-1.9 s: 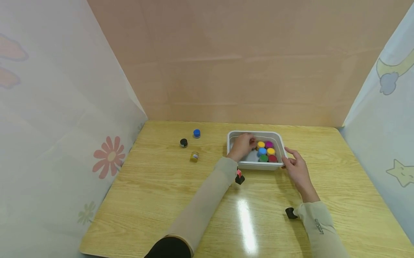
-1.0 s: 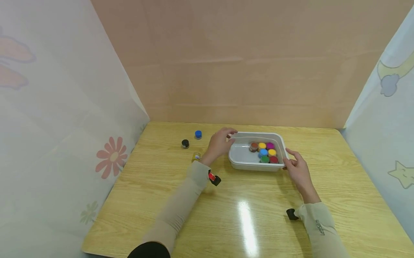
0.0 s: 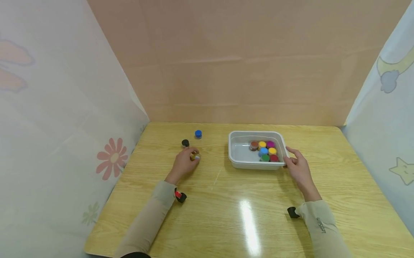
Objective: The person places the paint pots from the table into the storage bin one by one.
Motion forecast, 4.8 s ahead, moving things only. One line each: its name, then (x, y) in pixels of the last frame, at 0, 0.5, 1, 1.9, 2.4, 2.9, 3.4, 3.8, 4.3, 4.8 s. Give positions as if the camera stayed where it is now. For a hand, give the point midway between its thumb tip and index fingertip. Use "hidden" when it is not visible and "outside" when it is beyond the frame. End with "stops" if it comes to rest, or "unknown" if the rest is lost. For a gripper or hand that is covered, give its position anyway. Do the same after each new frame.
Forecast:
paint pot with ochre lid: (195, 156) (197, 154) (201, 149) (226, 149) (237, 147) (252, 146) (255, 147) (256, 149) stops
left hand: (202, 157) (205, 154) (213, 150) (233, 150) (245, 148) (259, 148) (262, 149) stops

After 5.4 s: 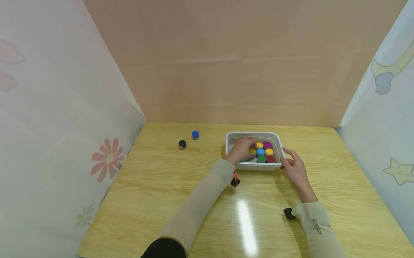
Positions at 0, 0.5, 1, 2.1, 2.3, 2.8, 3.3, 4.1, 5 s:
paint pot with dark blue lid: (195, 135) (195, 135) (195, 135) (199, 135) (201, 135) (205, 135) (219, 134) (229, 138) (247, 148)
left hand: (261, 153) (260, 152) (240, 134) (205, 134) (207, 136) (212, 135) (225, 134) (238, 139) (254, 151)

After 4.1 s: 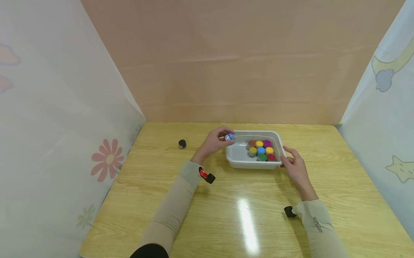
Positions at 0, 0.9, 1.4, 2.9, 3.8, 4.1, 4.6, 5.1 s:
paint pot with dark blue lid: (229, 137) (247, 147) (252, 152) (254, 157) stops
left hand: (238, 138) (255, 150) (259, 153) (260, 160) (261, 159) (260, 151) (220, 130) (188, 140)

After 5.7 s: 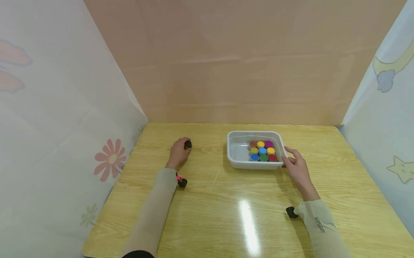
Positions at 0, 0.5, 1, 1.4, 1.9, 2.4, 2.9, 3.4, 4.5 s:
paint pot with black lid: (188, 145) (199, 138) (210, 137) (218, 136) (225, 138) (230, 138) (236, 138) (243, 140) (245, 143)
left hand: (193, 144) (205, 138) (219, 137) (225, 136) (232, 138) (239, 138) (244, 138) (250, 141) (251, 145)

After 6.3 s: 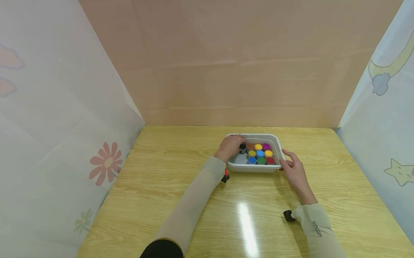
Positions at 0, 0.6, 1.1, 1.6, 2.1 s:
left hand: (248, 146) (248, 145) (237, 147) (233, 150) (232, 150)

